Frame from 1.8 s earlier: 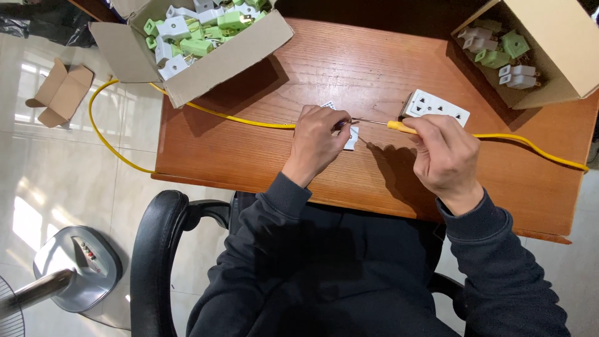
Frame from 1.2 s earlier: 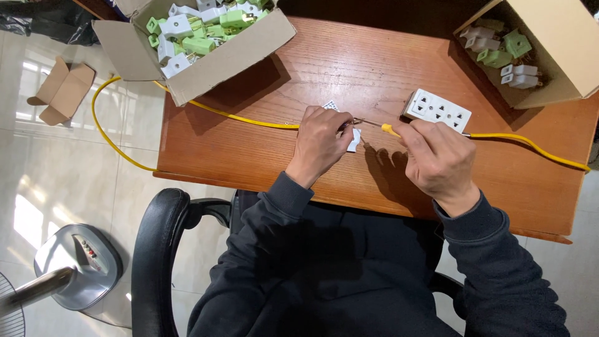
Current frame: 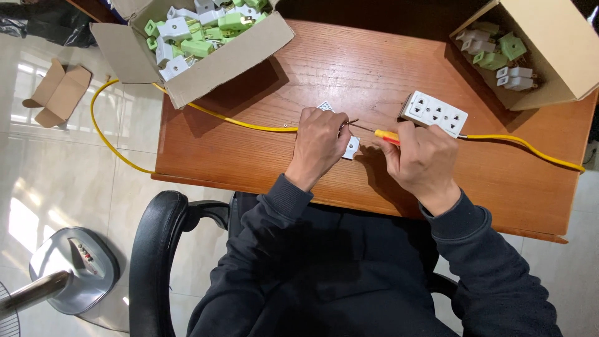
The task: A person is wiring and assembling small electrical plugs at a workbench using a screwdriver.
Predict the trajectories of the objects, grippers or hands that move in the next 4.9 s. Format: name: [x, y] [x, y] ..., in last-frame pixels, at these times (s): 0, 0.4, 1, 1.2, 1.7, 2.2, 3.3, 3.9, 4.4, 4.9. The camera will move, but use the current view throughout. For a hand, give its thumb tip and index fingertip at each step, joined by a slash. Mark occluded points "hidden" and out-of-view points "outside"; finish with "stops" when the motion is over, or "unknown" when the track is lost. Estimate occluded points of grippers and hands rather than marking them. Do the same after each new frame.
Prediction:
yellow and red screwdriver: [384, 135] [385, 131] [384, 132] [383, 133] [381, 133] [378, 136] [372, 140] [373, 138] [371, 142] [401, 142]
left hand: [343, 127]/[345, 122] [344, 127]/[346, 122] [342, 128]/[343, 123] [342, 128]/[343, 122] [342, 127]/[343, 121] [341, 126]/[343, 122] [337, 124]/[338, 119] [337, 125]/[337, 119] [337, 124]/[339, 116] [350, 131]/[345, 106]
right hand: [377, 140]/[398, 132] [375, 135]/[395, 125] [367, 143]/[390, 117] [364, 145]/[390, 124] [367, 139]/[383, 121] [364, 141]/[380, 125] [362, 143]/[387, 144] [365, 141]/[379, 133] [360, 143]/[384, 148] [388, 142]/[390, 140]

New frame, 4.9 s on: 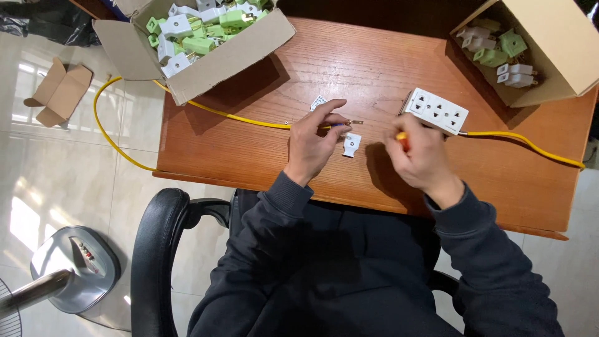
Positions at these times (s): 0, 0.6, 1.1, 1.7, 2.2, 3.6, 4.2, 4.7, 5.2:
yellow and red screwdriver: [402, 139] [387, 149] [387, 157] [406, 180] [437, 217] [365, 124] hidden hidden [355, 138]
yellow cable: [226, 115] [237, 119] [236, 122] [230, 128] [221, 124] [203, 132] [200, 131] [199, 131] [205, 129]
brass plug pin: [356, 122] [356, 128] [366, 135] [351, 133] [338, 132] [316, 126] [316, 123] [318, 124] [329, 122]
left hand: [351, 127]/[347, 102] [362, 144]/[352, 102] [351, 146]/[356, 148] [344, 165]/[345, 167] [329, 143]/[331, 143] [315, 135]/[315, 136] [316, 131]/[314, 132] [317, 134]/[316, 134] [326, 132]/[326, 132]
right hand: [389, 139]/[391, 136] [358, 138]/[358, 140] [360, 147]/[360, 148] [357, 157]/[349, 164] [431, 236]/[387, 251] [351, 124]/[344, 116] [344, 123]/[336, 126] [352, 122]/[343, 122] [357, 124]/[336, 122]

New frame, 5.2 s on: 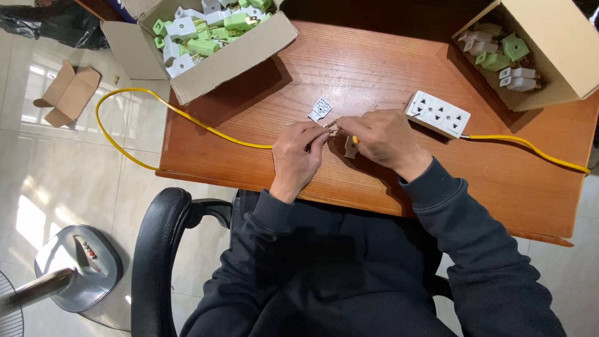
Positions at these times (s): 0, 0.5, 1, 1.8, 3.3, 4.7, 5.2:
yellow and red screwdriver: [356, 139] [357, 142] [360, 131] [370, 135] [356, 134] [355, 136] [355, 131]
brass plug pin: [330, 124] hidden hidden [335, 152] [333, 148] [335, 149] hidden
right hand: [358, 126]/[337, 123] [365, 127]/[334, 119] [361, 128]/[342, 110] [358, 139]/[366, 128] [347, 139]/[361, 131] [346, 143]/[367, 136] [343, 136]/[360, 125]

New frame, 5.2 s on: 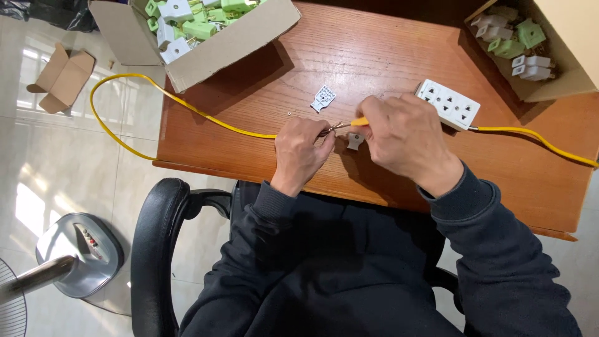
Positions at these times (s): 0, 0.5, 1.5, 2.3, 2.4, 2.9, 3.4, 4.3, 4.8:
yellow and red screwdriver: [360, 122] [358, 126] [370, 130] [371, 102] [371, 102] [337, 92] stops
brass plug pin: hidden hidden hidden [330, 132] [333, 127] [336, 134] [338, 140] [340, 114] [340, 100]
brass plug pin: [336, 125] [337, 126] [333, 127] [337, 121] [335, 119] [333, 119] [335, 119] [327, 91] [331, 92]
left hand: [331, 131]/[328, 130] [330, 132]/[328, 129] [328, 132]/[327, 128] [332, 126]/[328, 124] [332, 125]/[328, 125] [329, 126]/[329, 126] [328, 137]/[329, 133] [310, 108]/[313, 104] [308, 108]/[317, 107]
right hand: [348, 127]/[365, 115] [348, 133]/[357, 116] [353, 135]/[374, 126] [368, 107]/[383, 104] [367, 109]/[382, 105] [331, 122]/[330, 108] [336, 108]/[340, 111] [331, 70]/[328, 81] [349, 90]/[340, 92]

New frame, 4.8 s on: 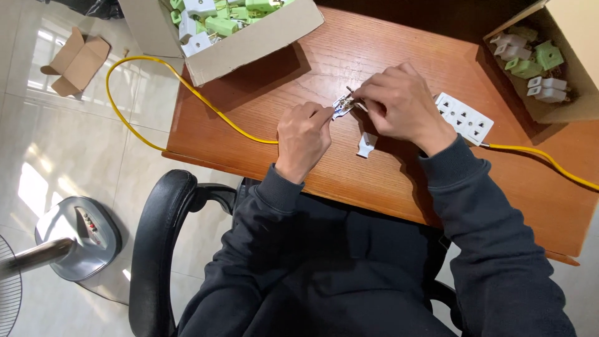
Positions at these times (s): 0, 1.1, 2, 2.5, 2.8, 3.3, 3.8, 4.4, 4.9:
white plug cover half: [367, 144] [367, 144] [367, 144] [367, 144] [367, 144] [363, 144] [357, 111] [347, 111] [350, 110]
left hand: [323, 112]/[332, 112] [339, 112]/[343, 106] [348, 116]/[345, 111] [349, 121]/[345, 111] [347, 121]/[346, 105] [347, 119]/[347, 114] [344, 118]/[347, 114] [344, 119]/[341, 113] [345, 120]/[336, 113]
right hand: [365, 97]/[356, 98] [363, 93]/[361, 103] [362, 98]/[357, 106] [362, 111]/[355, 108] [375, 129]/[364, 125] [371, 143]/[366, 139] [364, 116]/[361, 104] [353, 114]/[351, 108] [349, 122]/[352, 113]

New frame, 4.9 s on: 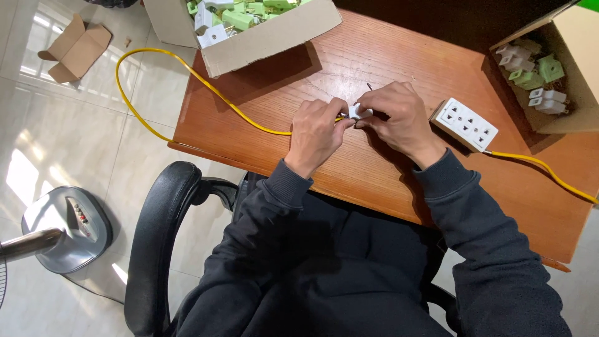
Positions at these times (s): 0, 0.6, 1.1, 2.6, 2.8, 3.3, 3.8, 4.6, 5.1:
white plug cover half: [358, 111] [350, 116] [353, 114] [341, 103] [342, 103] [344, 102] [349, 105] [353, 105] hidden
left hand: [353, 121]/[344, 113] [349, 122]/[349, 110] [344, 122]/[346, 113] [349, 123]/[346, 111] [350, 123]/[345, 112] [348, 120]/[349, 112] [352, 122]/[350, 117] [353, 121]/[355, 117] [328, 115]/[342, 109]
right hand: [356, 123]/[360, 114] [348, 128]/[352, 110] [364, 110]/[366, 107] [364, 107]/[358, 111] [367, 106]/[360, 112] [367, 107]/[359, 112] [368, 113]/[364, 114] [370, 116]/[364, 121] [376, 123]/[366, 122]

